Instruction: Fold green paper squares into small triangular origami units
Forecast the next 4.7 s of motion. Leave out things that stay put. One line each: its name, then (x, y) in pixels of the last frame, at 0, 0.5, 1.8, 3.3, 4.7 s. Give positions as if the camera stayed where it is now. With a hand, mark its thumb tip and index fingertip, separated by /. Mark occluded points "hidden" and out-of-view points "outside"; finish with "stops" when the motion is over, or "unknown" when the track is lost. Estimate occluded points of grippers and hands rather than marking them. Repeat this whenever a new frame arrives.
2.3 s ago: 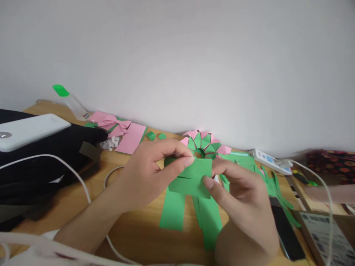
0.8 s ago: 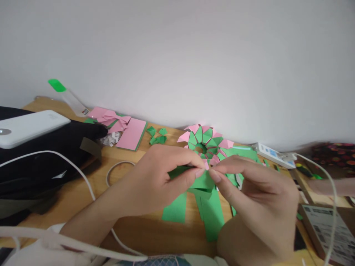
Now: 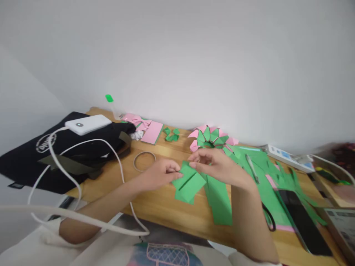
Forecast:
creased green paper square: (189, 182) (174, 189) (194, 176) (184, 184) (183, 182)
left hand: (186, 177)/(178, 180) (172, 187)/(169, 189) (188, 171)/(190, 171) (171, 186)/(176, 183) (171, 190)/(177, 184)
right hand: (190, 168)/(191, 167) (179, 190)/(182, 182) (196, 184)/(197, 170) (184, 181)/(185, 182) (185, 179)/(187, 181)

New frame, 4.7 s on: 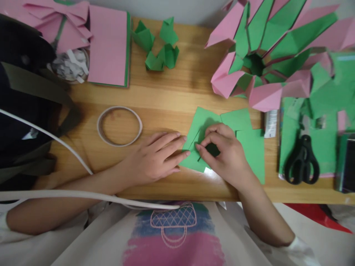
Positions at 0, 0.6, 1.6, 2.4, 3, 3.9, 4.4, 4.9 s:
left hand: (179, 164)/(187, 153) (177, 165)/(184, 158) (180, 165)/(187, 156) (182, 167)/(188, 154) (179, 167)/(186, 156) (180, 153)/(184, 153) stops
right hand: (199, 144)/(202, 149) (199, 144)/(202, 149) (208, 151)/(204, 145) (201, 164)/(204, 150) (200, 163)/(204, 150) (212, 170)/(204, 163) (209, 164)/(203, 161) (212, 155)/(211, 155)

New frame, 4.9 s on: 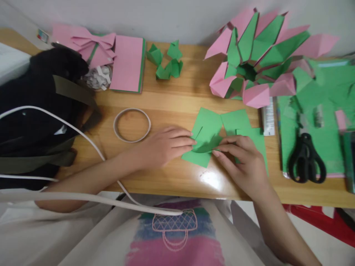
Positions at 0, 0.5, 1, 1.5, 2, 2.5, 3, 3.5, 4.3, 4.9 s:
left hand: (184, 150)/(193, 150) (186, 157)/(196, 152) (186, 158)/(197, 152) (187, 159)/(197, 152) (187, 158)/(197, 151) (188, 158)/(198, 151) (188, 159)/(199, 151) (186, 160)/(199, 152) (184, 157)/(192, 151) (184, 158)/(192, 152)
right hand: (215, 151)/(214, 151) (216, 147)/(216, 151) (215, 145)/(218, 150) (216, 145)/(219, 151) (217, 144)/(219, 150) (217, 143)/(219, 150) (208, 170)/(211, 152) (196, 173)/(205, 147) (193, 173)/(197, 152) (191, 171)/(193, 151)

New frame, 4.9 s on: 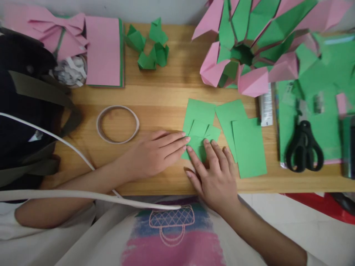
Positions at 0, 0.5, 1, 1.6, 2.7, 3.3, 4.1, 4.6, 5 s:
creased green paper square: (199, 139) (199, 140) (198, 139) (199, 140) (197, 141) (211, 154) (201, 149) (202, 146) (203, 146)
left hand: (177, 156)/(186, 148) (177, 156)/(184, 149) (178, 158)/(187, 147) (177, 158)/(186, 149) (179, 144)/(186, 136) (212, 157)/(206, 157) (190, 142)/(196, 142) (190, 149)/(192, 144) (182, 160)/(193, 148)
right hand: (186, 168)/(187, 148) (185, 169)/(193, 147) (185, 168)/(190, 147) (203, 164)/(209, 144) (209, 140)/(218, 135) (210, 183)/(217, 162) (211, 160)/(203, 157) (203, 160)/(197, 155) (204, 159)/(201, 156)

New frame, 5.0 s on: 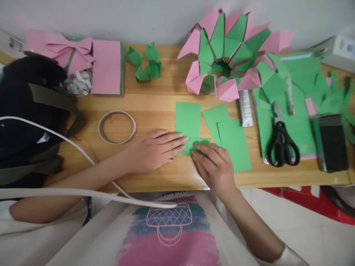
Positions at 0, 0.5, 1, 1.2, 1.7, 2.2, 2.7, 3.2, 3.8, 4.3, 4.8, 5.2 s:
left hand: (175, 158)/(185, 148) (174, 158)/(186, 150) (177, 161)/(184, 152) (177, 161)/(185, 150) (177, 165)/(188, 149) (177, 166)/(188, 149) (177, 169)/(189, 152) (171, 162)/(175, 151) (173, 164)/(179, 152) (174, 164)/(177, 153) (175, 164)/(178, 153) (178, 159)/(183, 151)
right hand: (194, 157)/(191, 154) (196, 149)/(198, 151) (199, 150)/(200, 152) (199, 145)/(201, 149) (200, 143)/(203, 148) (187, 180)/(190, 152) (185, 176)/(189, 152) (184, 173)/(190, 151) (181, 174)/(184, 152) (180, 172)/(185, 152) (180, 173)/(183, 152) (180, 170)/(184, 151)

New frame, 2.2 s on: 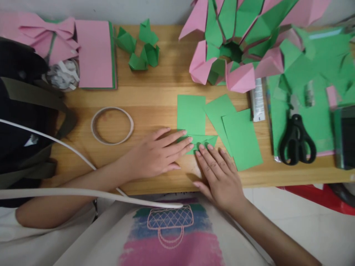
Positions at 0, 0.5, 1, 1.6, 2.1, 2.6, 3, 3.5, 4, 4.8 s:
left hand: (181, 166)/(192, 148) (181, 169)/(193, 151) (174, 163)/(178, 151) (176, 165)/(182, 151) (177, 165)/(180, 153) (178, 165)/(181, 152) (182, 159)/(187, 150) (178, 157)/(181, 153) (177, 159)/(185, 152) (177, 164)/(180, 153)
right hand: (192, 181)/(195, 152) (189, 177)/(193, 151) (188, 173)/(194, 150) (185, 174)/(188, 151) (184, 173)/(188, 151) (184, 173)/(186, 151) (184, 170)/(188, 150) (204, 167)/(210, 150) (191, 174)/(194, 148) (184, 170)/(189, 149)

